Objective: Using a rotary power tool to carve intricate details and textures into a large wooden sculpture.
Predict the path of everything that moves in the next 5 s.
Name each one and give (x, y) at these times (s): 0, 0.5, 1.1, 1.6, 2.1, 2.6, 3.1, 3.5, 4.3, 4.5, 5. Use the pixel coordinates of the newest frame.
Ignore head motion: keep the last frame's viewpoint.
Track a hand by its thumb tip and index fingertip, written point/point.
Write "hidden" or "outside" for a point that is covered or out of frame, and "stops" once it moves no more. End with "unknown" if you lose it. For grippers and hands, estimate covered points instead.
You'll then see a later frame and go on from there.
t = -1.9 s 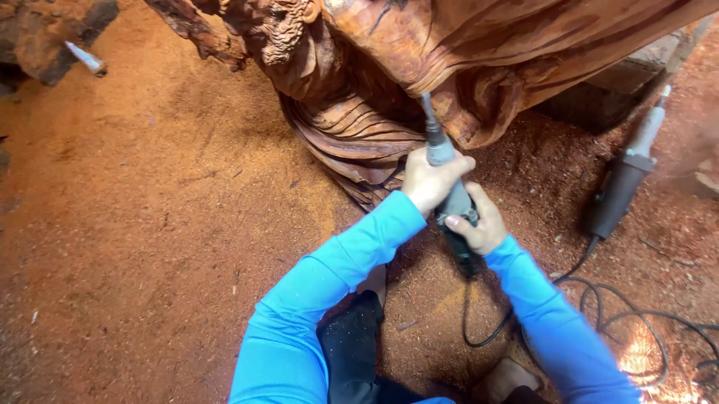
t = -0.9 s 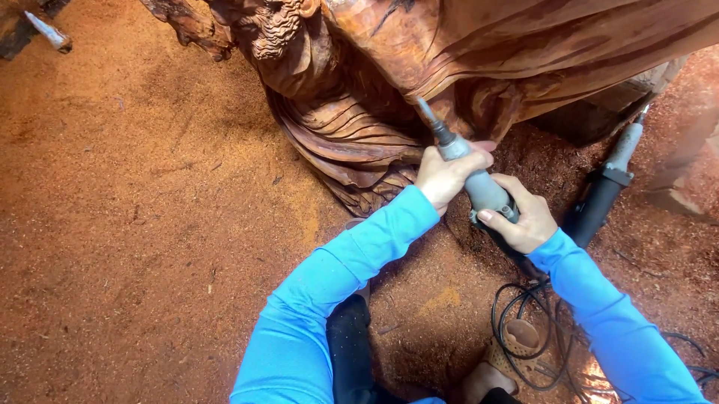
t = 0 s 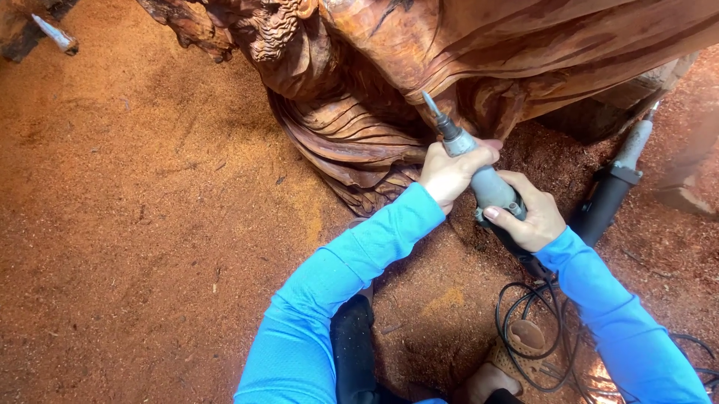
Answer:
grey and dark green corded rotary carving tool: (491, 190) (499, 200) (489, 209) (487, 218) (479, 219) (481, 218) (482, 217) (485, 217) (492, 224) (475, 229) (475, 229)
left hand: (508, 152)/(501, 148) (520, 160)/(516, 153) (505, 156)/(498, 156) (517, 162)/(506, 162) (499, 161)/(488, 165) (502, 159)/(492, 164) (502, 159)/(492, 163) (510, 161)/(497, 166) (532, 170)/(511, 143) (510, 162)/(502, 167) (510, 161)/(504, 162)
right hand: (484, 210)/(491, 173) (493, 222)/(502, 186) (486, 228)/(491, 195) (484, 247)/(489, 210) (477, 248)/(480, 209) (479, 247)/(482, 210) (478, 247)/(484, 207) (480, 250)/(488, 210) (487, 259)/(497, 216) (473, 266)/(463, 227) (479, 259)/(463, 232)

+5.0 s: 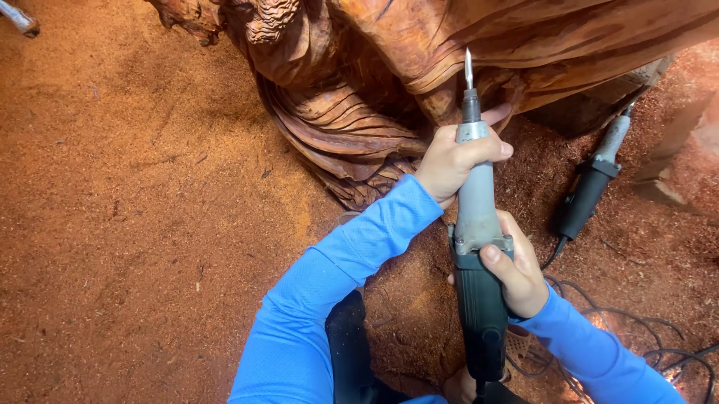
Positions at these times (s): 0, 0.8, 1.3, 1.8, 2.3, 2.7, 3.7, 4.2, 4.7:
grey and dark green corded rotary carving tool: (476, 220) (509, 258) (594, 342) (536, 308) (506, 280) (433, 229) (388, 197) stops
left hand: (511, 151)/(504, 153) (577, 211)/(579, 198) outside unknown
right hand: (482, 249)/(464, 222) (513, 303)/(503, 262) (632, 377)/(563, 322) (560, 328)/(518, 287) (518, 298)/(494, 264) (423, 255)/(425, 230) (391, 210)/(385, 188) (389, 206)/(385, 184) (386, 210)/(380, 191)

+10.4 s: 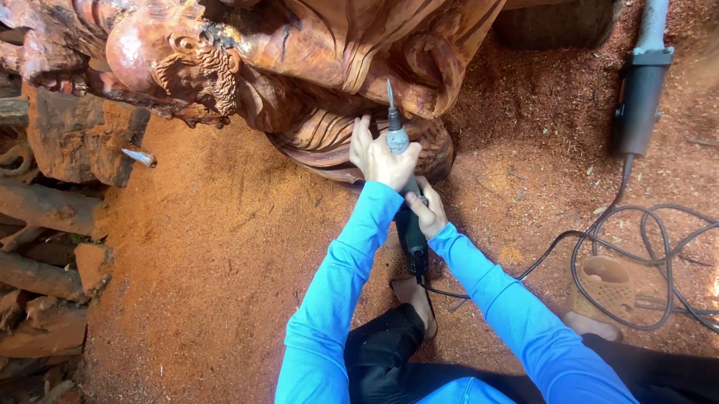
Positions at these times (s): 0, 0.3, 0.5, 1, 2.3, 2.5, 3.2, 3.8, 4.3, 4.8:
left hand: (414, 148)/(401, 141) (419, 149)/(405, 141) (413, 144)/(398, 135) (422, 144)/(408, 136) (433, 140)/(415, 136) (433, 142)/(414, 137) (429, 139)/(413, 137) (427, 140)/(413, 139) (427, 148)/(413, 144) (419, 152)/(408, 147)
right hand: (408, 192)/(402, 182) (411, 193)/(405, 181) (407, 189)/(405, 174) (414, 189)/(408, 177) (423, 187)/(416, 182) (422, 188)/(415, 182) (418, 186)/(413, 177) (418, 186)/(413, 177) (419, 193)/(411, 185) (412, 195)/(402, 187)

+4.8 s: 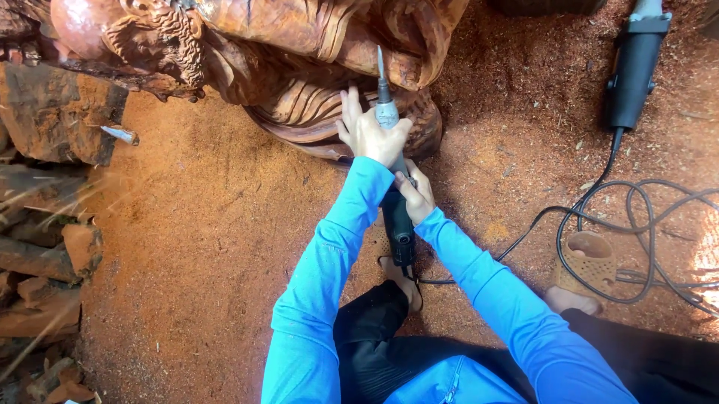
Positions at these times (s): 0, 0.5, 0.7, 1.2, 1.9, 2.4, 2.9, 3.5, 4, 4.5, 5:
grey and dark green corded rotary carving tool: (394, 167) (388, 167) (389, 168) (386, 169) (381, 172) (378, 173) (369, 167) (370, 170) (369, 169) (374, 172) (376, 168)
left hand: (405, 124)/(394, 119) (399, 125)/(387, 115) (401, 127)/(389, 117) (398, 128)/(387, 117) (397, 132)/(385, 122) (394, 133)/(381, 121) (380, 131)/(370, 116) (385, 133)/(373, 120) (383, 135)/(373, 123) (391, 136)/(376, 128) (391, 132)/(378, 118)
right hand: (397, 170)/(388, 162) (390, 172)/(382, 162) (391, 172)/(382, 165) (388, 174)/(380, 170) (382, 175)/(376, 165) (379, 176)/(372, 169) (369, 174)/(367, 159) (371, 175)/(366, 164) (369, 173)/(365, 163) (370, 172)/(371, 159) (374, 170)/(378, 159)

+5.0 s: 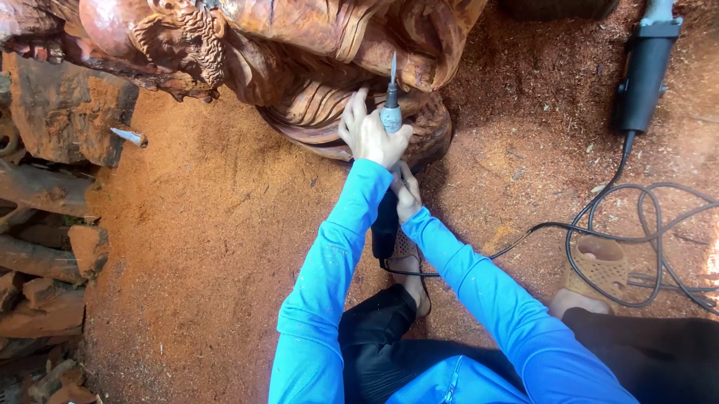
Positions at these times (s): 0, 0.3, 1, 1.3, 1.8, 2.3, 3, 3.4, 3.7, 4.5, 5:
grey and dark green corded rotary carving tool: (389, 168) (389, 163) (391, 160) (400, 162) (412, 164) (414, 154) (435, 169) (432, 168) (435, 158) (433, 150) (427, 141)
left hand: (406, 132)/(392, 119) (401, 127)/(389, 116) (400, 123)/(387, 114) (411, 124)/(397, 119) (421, 124)/(400, 101) (415, 110)/(409, 113) (458, 115)/(453, 105) (454, 113)/(448, 100) (450, 110)/(446, 100) (436, 117)/(429, 113) (428, 105)/(424, 102)
right hand: (386, 171)/(390, 160) (391, 170)/(386, 160) (391, 167)/(389, 153) (398, 168)/(393, 158) (412, 173)/(409, 163) (408, 160)/(410, 148) (428, 167)/(434, 152) (433, 175)/(438, 160) (429, 164)/(436, 147) (431, 170)/(438, 150) (425, 157)/(434, 139)

